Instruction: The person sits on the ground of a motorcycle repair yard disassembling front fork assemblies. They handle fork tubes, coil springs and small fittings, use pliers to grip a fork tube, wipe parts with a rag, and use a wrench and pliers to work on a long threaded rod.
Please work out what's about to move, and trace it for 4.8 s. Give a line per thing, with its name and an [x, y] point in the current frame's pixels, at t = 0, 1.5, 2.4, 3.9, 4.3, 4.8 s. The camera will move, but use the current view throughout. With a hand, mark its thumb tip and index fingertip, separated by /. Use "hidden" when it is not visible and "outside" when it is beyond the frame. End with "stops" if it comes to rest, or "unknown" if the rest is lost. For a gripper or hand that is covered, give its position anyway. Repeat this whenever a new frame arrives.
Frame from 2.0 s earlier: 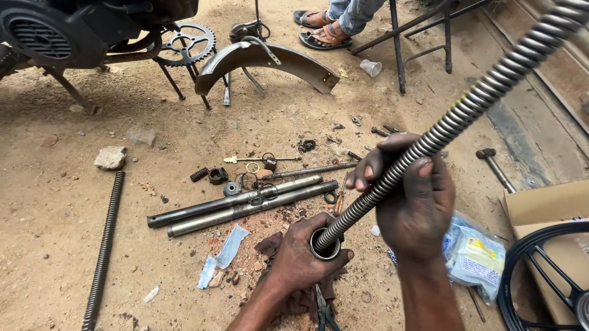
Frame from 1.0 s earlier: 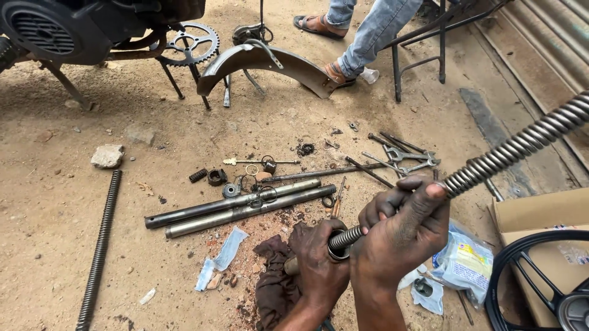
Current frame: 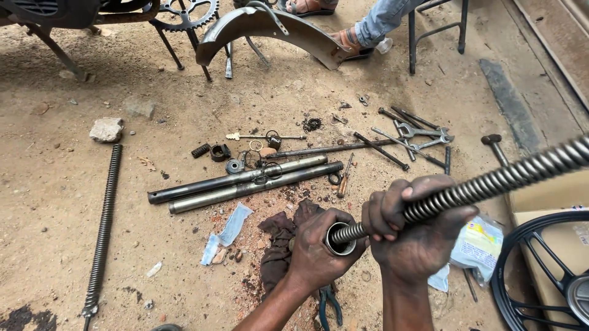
long steel coil spring: [442, 200] [418, 129] [407, 140] [458, 124] [444, 151] [448, 164]
grey outer fork tube: [335, 240] [327, 225] [316, 238] [327, 227] [353, 221] [343, 245]
left hand: [367, 246]/[352, 228] [359, 228]/[341, 209] [344, 256]/[358, 208] [383, 196]/[379, 194] [375, 233]/[368, 208] [361, 259]/[365, 237]
right hand: [476, 213]/[411, 196] [378, 178]/[356, 154] [404, 175]/[370, 189] [463, 144]/[414, 172] [453, 171]/[396, 198] [436, 193]/[385, 204]

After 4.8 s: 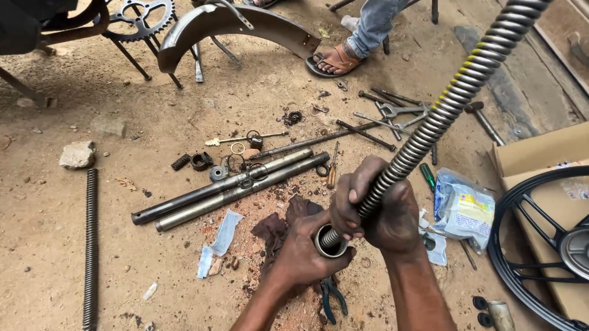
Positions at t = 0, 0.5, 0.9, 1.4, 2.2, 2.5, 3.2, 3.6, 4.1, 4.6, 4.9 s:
long steel coil spring: [410, 156] [419, 147] [442, 164] [467, 208] [331, 239] stops
grey outer fork tube: [329, 242] [316, 231] [319, 239] [276, 209] [283, 241] [268, 234] [250, 211] [253, 220] [246, 228] [242, 229] [239, 227]
blue-handled needle-nose pliers: [329, 291] [329, 291] [329, 291] [329, 291] [330, 289] [334, 286] [338, 271] [316, 253] [316, 262] [318, 260] [310, 256]
left hand: [349, 253]/[350, 230] [361, 208]/[353, 200] [366, 209]/[353, 200] [308, 216]/[296, 210] [298, 241]/[294, 230] [320, 250]/[322, 226] [288, 226]/[296, 214] [288, 243]/[293, 226] [284, 253]/[291, 235] [287, 252]/[286, 238] [289, 257]/[289, 235]
right hand: [407, 184]/[359, 200] [432, 159]/[381, 188] [410, 162]/[390, 171] [529, 125]/[474, 154] [316, 312]/[340, 275] [337, 307]/[345, 282] [353, 290]/[335, 296] [306, 259]/[322, 283] [295, 260]/[319, 283] [294, 256]/[315, 275] [299, 261]/[315, 275]

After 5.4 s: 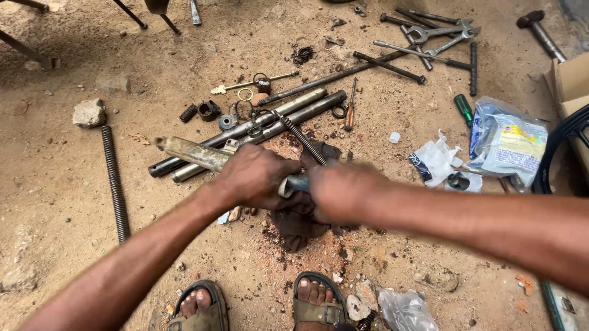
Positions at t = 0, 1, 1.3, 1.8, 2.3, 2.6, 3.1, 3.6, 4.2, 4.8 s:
grey outer fork tube: [225, 163] [316, 173] [339, 162] [357, 165] [335, 184] [357, 204] [357, 180] [345, 208] [363, 175] [315, 191]
blue-handled needle-nose pliers: [308, 186] [354, 159] [378, 131] [412, 143] [409, 166] [422, 177] [399, 158] [372, 171] [386, 157] [372, 36]
left hand: [303, 189]/[296, 172] [323, 182]/[334, 106] [376, 202]/[354, 116] [405, 177]/[368, 131] [406, 186]/[355, 135] [386, 247]/[423, 188] [387, 212]/[400, 166] [375, 210]/[388, 143] [421, 190]/[372, 129] [352, 142]/[334, 116]
right hand: [324, 206]/[322, 166] [413, 109]/[386, 95] [431, 120]/[426, 101] [453, 149]/[447, 141] [468, 165]/[428, 147] [482, 143]/[436, 128] [464, 118]/[427, 101] [454, 129]/[380, 118] [465, 141]/[409, 117] [395, 43]/[403, 35]

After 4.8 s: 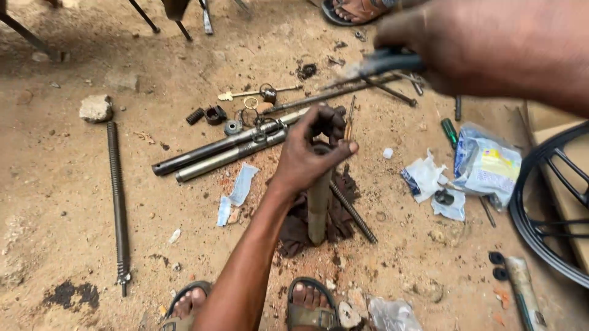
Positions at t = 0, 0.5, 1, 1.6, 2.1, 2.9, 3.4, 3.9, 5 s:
grey outer fork tube: [318, 193] [328, 206] [334, 203] [342, 205] [322, 201] [334, 201] [335, 193] [322, 210] [351, 208]
blue-handled needle-nose pliers: [379, 64] [408, 194] [423, 225] [369, 253] stops
left hand: [354, 151]/[338, 128] [359, 216]/[346, 206] [361, 208]/[350, 196] [369, 216]/[362, 199] [348, 219]/[355, 177] [375, 189]/[359, 166] [380, 198]/[360, 160] [342, 237]/[367, 198] [374, 233]/[409, 196]
right hand: [396, 72]/[401, 66] [406, 207]/[415, 214] [437, 239]/[435, 247] [364, 208]/[358, 191] [348, 196]/[337, 186] [366, 187]/[359, 183] [376, 178]/[372, 173] [357, 203]/[361, 197] [398, 204]/[394, 192]

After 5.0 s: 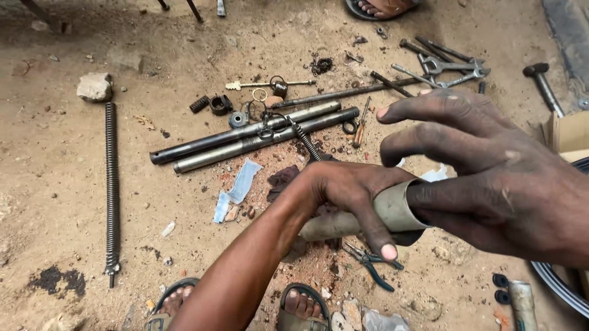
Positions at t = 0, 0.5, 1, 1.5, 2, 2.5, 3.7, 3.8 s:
grey outer fork tube: [361, 219] [337, 197] [335, 201] [335, 198] [340, 208] [327, 212] [331, 213] [324, 230]
left hand: [387, 253]/[427, 212] [379, 194]/[365, 173] [388, 205]/[375, 176] [388, 197]/[375, 166] [390, 201]/[364, 167] [369, 209]/[342, 168] [369, 222]/[359, 200] [364, 237]/[367, 209]
right hand: [420, 227]/[418, 212] [376, 193]/[374, 183] [367, 200]/[372, 196] [370, 197]/[374, 195] [374, 204]/[373, 195] [354, 208]/[352, 200] [360, 210]/[352, 202] [359, 218]/[353, 209]

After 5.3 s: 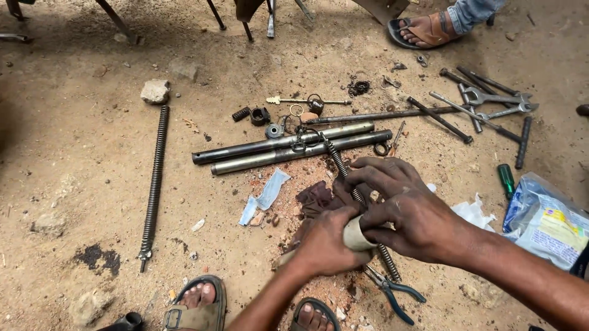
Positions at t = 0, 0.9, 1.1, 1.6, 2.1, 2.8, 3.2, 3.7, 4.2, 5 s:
long steel coil spring: [354, 191] [354, 191] [354, 191] [354, 191] [354, 191] [354, 191] [354, 191] [354, 191] [354, 194] [384, 184]
grey outer fork tube: [331, 243] [331, 242] [318, 224] [312, 228] [322, 217] [352, 225] [279, 209] [225, 219] [236, 227] [236, 227]
thin damper rod with flat brass end: hidden hidden hidden hidden hidden [376, 206] [415, 242] [460, 284] [444, 279] [385, 302]
left hand: [367, 259]/[362, 224] [363, 287]/[369, 253] [361, 240]/[352, 218] [351, 245]/[350, 213] [335, 245]/[339, 189] [384, 251]/[384, 203] [296, 191]/[290, 167] [174, 159]/[168, 162] [277, 181]/[255, 164] [375, 207]/[393, 165]
right hand: [370, 239]/[361, 228] [376, 262]/[363, 246] [365, 238]/[360, 215] [343, 236]/[346, 232] [335, 223]/[332, 221] [407, 192]/[422, 186] unknown

